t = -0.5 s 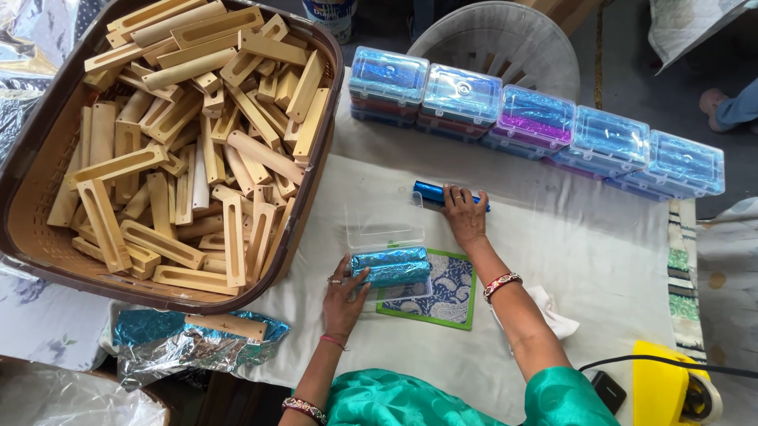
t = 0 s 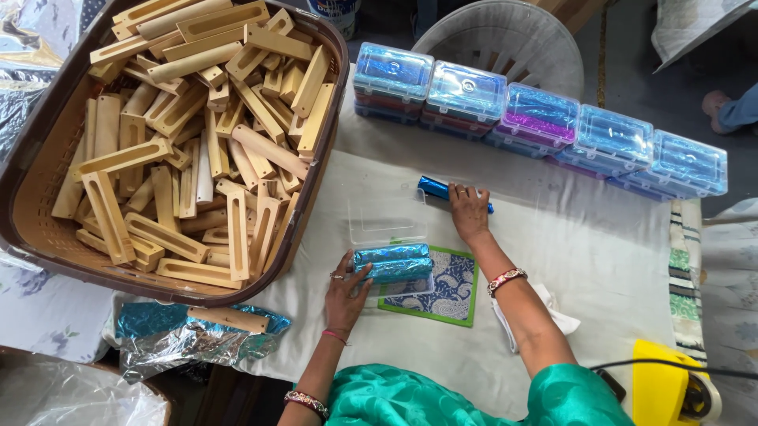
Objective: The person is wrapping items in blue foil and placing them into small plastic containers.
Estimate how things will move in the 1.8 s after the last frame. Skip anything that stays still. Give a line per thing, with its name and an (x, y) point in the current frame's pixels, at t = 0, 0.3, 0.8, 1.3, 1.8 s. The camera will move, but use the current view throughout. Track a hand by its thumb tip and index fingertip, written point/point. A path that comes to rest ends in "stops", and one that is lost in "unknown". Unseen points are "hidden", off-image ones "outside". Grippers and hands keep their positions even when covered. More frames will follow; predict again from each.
dark blue foil-wrapped stick: (455, 195) (457, 220) (408, 290) (389, 291) (399, 285)
right hand: (458, 200)/(452, 181) (463, 232)/(466, 216) (417, 301)/(413, 281) (397, 299)/(387, 285) (445, 286)/(449, 276)

